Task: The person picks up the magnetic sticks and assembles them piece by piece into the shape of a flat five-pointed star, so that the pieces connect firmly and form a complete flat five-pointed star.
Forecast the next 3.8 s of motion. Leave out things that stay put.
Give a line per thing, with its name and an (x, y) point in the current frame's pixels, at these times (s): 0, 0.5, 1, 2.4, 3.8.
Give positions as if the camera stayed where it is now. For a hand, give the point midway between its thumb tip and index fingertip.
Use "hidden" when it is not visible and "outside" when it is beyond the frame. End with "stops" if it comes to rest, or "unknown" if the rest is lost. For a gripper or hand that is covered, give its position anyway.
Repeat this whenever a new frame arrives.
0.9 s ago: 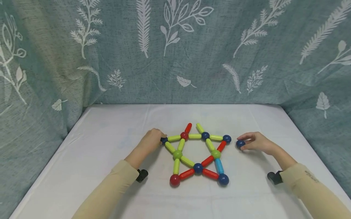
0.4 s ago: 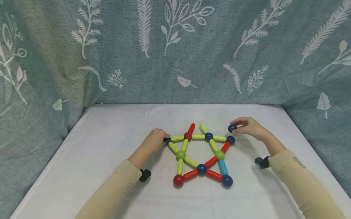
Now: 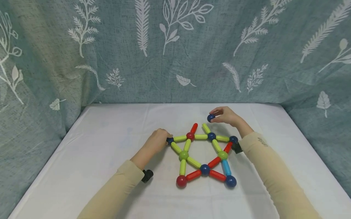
blue magnetic ball: (211, 118) (200, 119) (198, 121) (200, 122) (197, 112)
colorful magnetic stick star: (203, 153) (203, 153) (203, 153) (203, 153) (199, 139)
left hand: (164, 139) (164, 139) (164, 139) (164, 139) (162, 127)
right hand: (202, 117) (192, 118) (190, 120) (219, 127) (219, 126)

